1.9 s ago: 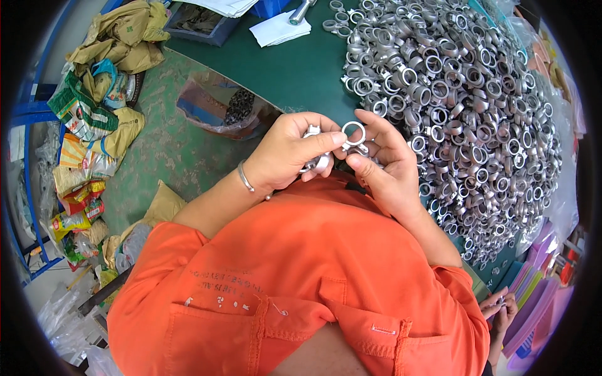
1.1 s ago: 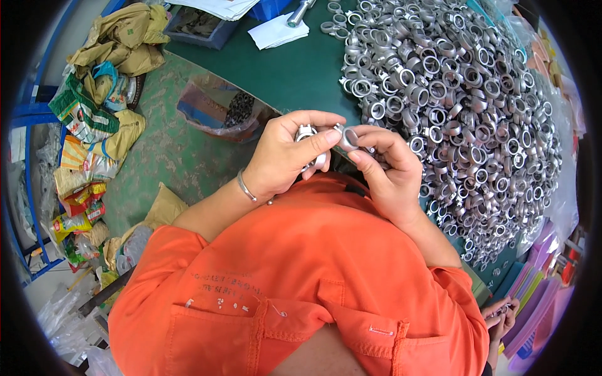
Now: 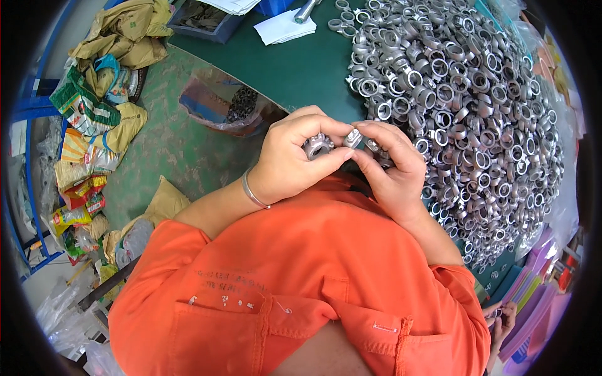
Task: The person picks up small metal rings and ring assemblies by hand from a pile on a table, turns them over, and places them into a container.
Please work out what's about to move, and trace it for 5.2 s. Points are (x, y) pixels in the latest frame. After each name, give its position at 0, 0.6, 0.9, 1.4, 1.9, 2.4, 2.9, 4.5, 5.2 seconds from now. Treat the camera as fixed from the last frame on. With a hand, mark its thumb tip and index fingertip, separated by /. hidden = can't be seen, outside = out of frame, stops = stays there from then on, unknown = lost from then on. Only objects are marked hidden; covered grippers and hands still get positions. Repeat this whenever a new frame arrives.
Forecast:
bunch of wide metal rings: (318, 146) (301, 111) (329, 73) (329, 72) (332, 71) (331, 70) (330, 70) (310, 133) (312, 142)
wide metal ring with lug: (353, 138) (345, 97) outside outside outside outside hidden hidden hidden
wide metal ring with lug: hidden hidden hidden hidden hidden hidden hidden (337, 115) (346, 130)
left hand: (345, 150)/(347, 132) (336, 108)/(334, 91) (342, 63)/(340, 62) (343, 66)/(340, 64) (346, 65)/(341, 64) (345, 66)/(341, 63) (343, 65)/(339, 62) (332, 119)/(339, 110) (332, 123)/(344, 119)
right hand: (354, 151)/(362, 127) (351, 105)/(352, 75) outside unknown

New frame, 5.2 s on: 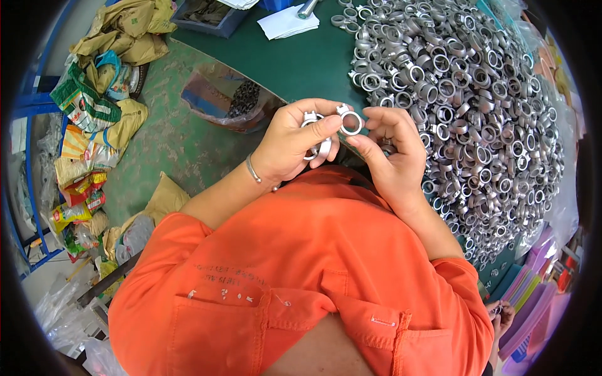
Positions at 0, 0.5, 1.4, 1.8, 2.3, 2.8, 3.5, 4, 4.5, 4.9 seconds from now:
bunch of wide metal rings: (315, 134) (312, 126) (309, 128) (310, 133) (303, 138) (320, 158) (311, 144) (311, 138) (318, 144) (328, 136)
wide metal ring with lug: (350, 122) (351, 120) (351, 123) (349, 123) (325, 133) hidden hidden hidden hidden hidden
wide metal ring with lug: hidden hidden hidden hidden (361, 137) (369, 121) (346, 122) (344, 113) (341, 114) (364, 128)
left hand: (336, 116)/(348, 111) (338, 120)/(341, 111) (341, 129)/(345, 109) (335, 125)/(343, 113) (315, 115)/(322, 115) (333, 131)/(334, 141) (323, 108)/(338, 114) (322, 106)/(335, 113) (330, 116)/(338, 116) (356, 133)/(358, 136)
right hand: (353, 136)/(366, 116) (355, 135)/(358, 118) (364, 133)/(366, 123) (362, 135)/(373, 116) (379, 120)/(360, 112) (360, 125)/(355, 122) (348, 141)/(359, 124) (348, 135)/(359, 131) (348, 135)/(356, 127) (370, 146)/(381, 133)

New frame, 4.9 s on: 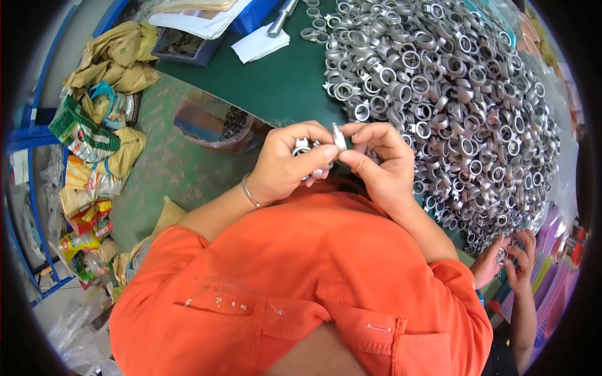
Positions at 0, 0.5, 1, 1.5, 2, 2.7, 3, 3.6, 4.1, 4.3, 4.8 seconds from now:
bunch of wide metal rings: (304, 151) (304, 153) (306, 168) (338, 138) (388, 91) hidden hidden hidden hidden hidden hidden
bunch of thin twisted metal rings: (501, 256) (501, 256) (501, 256) (501, 256) (501, 256) (501, 256) (501, 256) (501, 256) (501, 256) (501, 256) (504, 295)
left hand: (331, 144)/(333, 146) (326, 141)/(332, 139) (311, 130)/(333, 136) (316, 101)/(341, 95) (419, 119)/(418, 27) (342, 107)/(351, 92) (364, 102)/(373, 96) (414, 161)/(424, 160) (412, 176)/(420, 172) (416, 177)/(423, 174) (426, 189)/(431, 189)
right hand: (346, 155)/(355, 140) (343, 156)/(370, 127) (330, 163)/(326, 156) (309, 131)/(308, 100) (398, 48)/(376, 35) unknown

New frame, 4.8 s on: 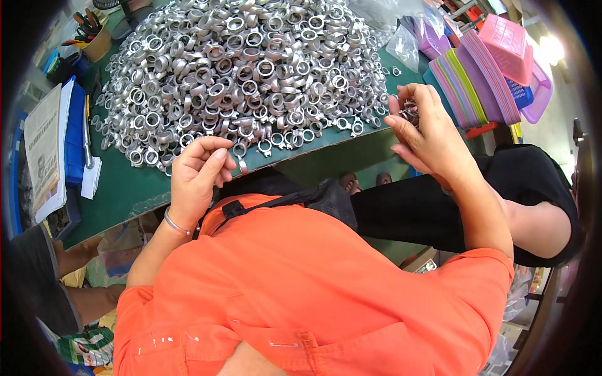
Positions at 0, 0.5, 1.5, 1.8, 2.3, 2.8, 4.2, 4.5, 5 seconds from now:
bunch of thin twisted metal rings: (409, 115) (433, 98) (92, 189) (80, 219) (82, 224) (76, 217) (75, 227) stops
thin twisted metal ring: hidden hidden hidden hidden (72, 242) (69, 243) (72, 254) (68, 254) (66, 252)
left hand: (219, 150)/(227, 145) (220, 149)/(228, 144) (88, 209)/(72, 203) (78, 235)/(65, 231) (65, 247)/(58, 244) (64, 253)/(63, 252) (68, 252)/(66, 251) stops
right hand: (395, 118)/(404, 97) (445, 73)/(433, 74) (82, 171)/(76, 189) (69, 196)/(67, 212) (66, 216)/(69, 219) (72, 232)/(68, 220) (66, 228)/(63, 224) (65, 227)/(66, 232) (64, 231)/(65, 237)

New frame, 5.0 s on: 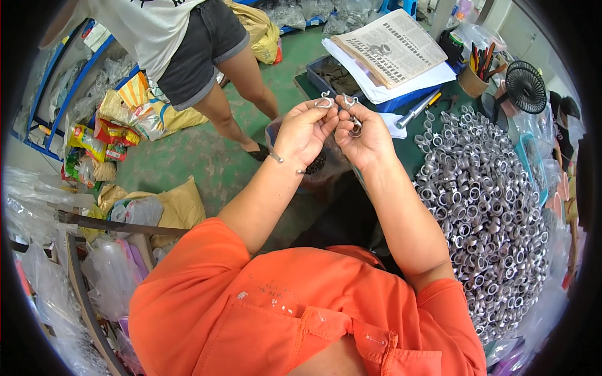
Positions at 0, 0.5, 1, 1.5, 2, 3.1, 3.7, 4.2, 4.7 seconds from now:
bunch of thin twisted metal rings: (354, 118) (357, 127) (373, 152) (400, 161) (406, 166) (403, 173) (403, 180) (404, 192) (408, 203)
thin twisted metal ring: hidden hidden hidden hidden (394, 159) (381, 158) (389, 170) (378, 163) (385, 179)
left hand: (324, 103)/(329, 102) (328, 105)/(334, 106) (350, 130)/(359, 126) (391, 171)/(394, 147) (385, 159)/(388, 146) (377, 169)/(381, 161) (380, 176)/(381, 170) (371, 171)/(380, 165) (378, 186)/(380, 177)
right hand: (348, 101)/(340, 100) (350, 111)/(341, 108) (389, 131)/(365, 128) (418, 147)/(397, 131) (422, 150)/(410, 141) (389, 177)/(405, 154) (384, 180)/(392, 165) (384, 185)/(389, 180) (387, 190)/(394, 186)

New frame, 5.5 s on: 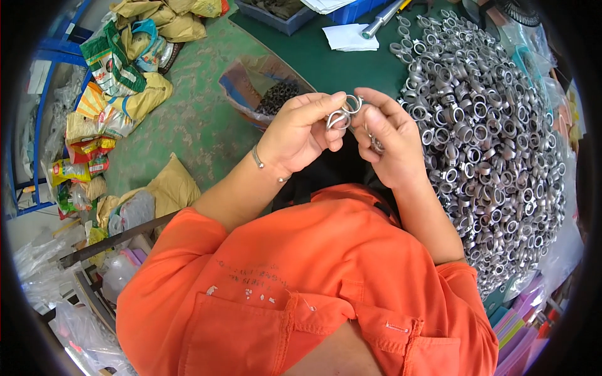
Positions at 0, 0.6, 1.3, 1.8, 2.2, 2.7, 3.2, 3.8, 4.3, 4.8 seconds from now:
bunch of thin twisted metal rings: (374, 139) (388, 133) (388, 138) (382, 121) (377, 122) (379, 124) (386, 132) (387, 164) (388, 174) (393, 150)
thin twisted metal ring: (338, 119) (347, 121) (347, 109) (356, 112) (357, 114) (360, 114) (362, 116) (380, 143) (378, 145) (369, 132)
left hand: (336, 94)/(345, 111) (347, 112)/(349, 110) (352, 126)/(352, 113) (347, 124)/(344, 92) (348, 124)/(350, 110) (344, 109)/(351, 113) (351, 128)/(349, 118) (369, 151)/(372, 126) (376, 153)/(374, 124) (373, 145)/(366, 115)
right hand: (369, 111)/(359, 102) (359, 134)/(364, 118) (360, 135)/(368, 113) (372, 122)/(373, 104) (371, 122)/(369, 105) (374, 119)/(370, 104) (381, 122)/(378, 111) (385, 138)/(374, 126) (387, 142)/(371, 133) (421, 123)/(384, 104)

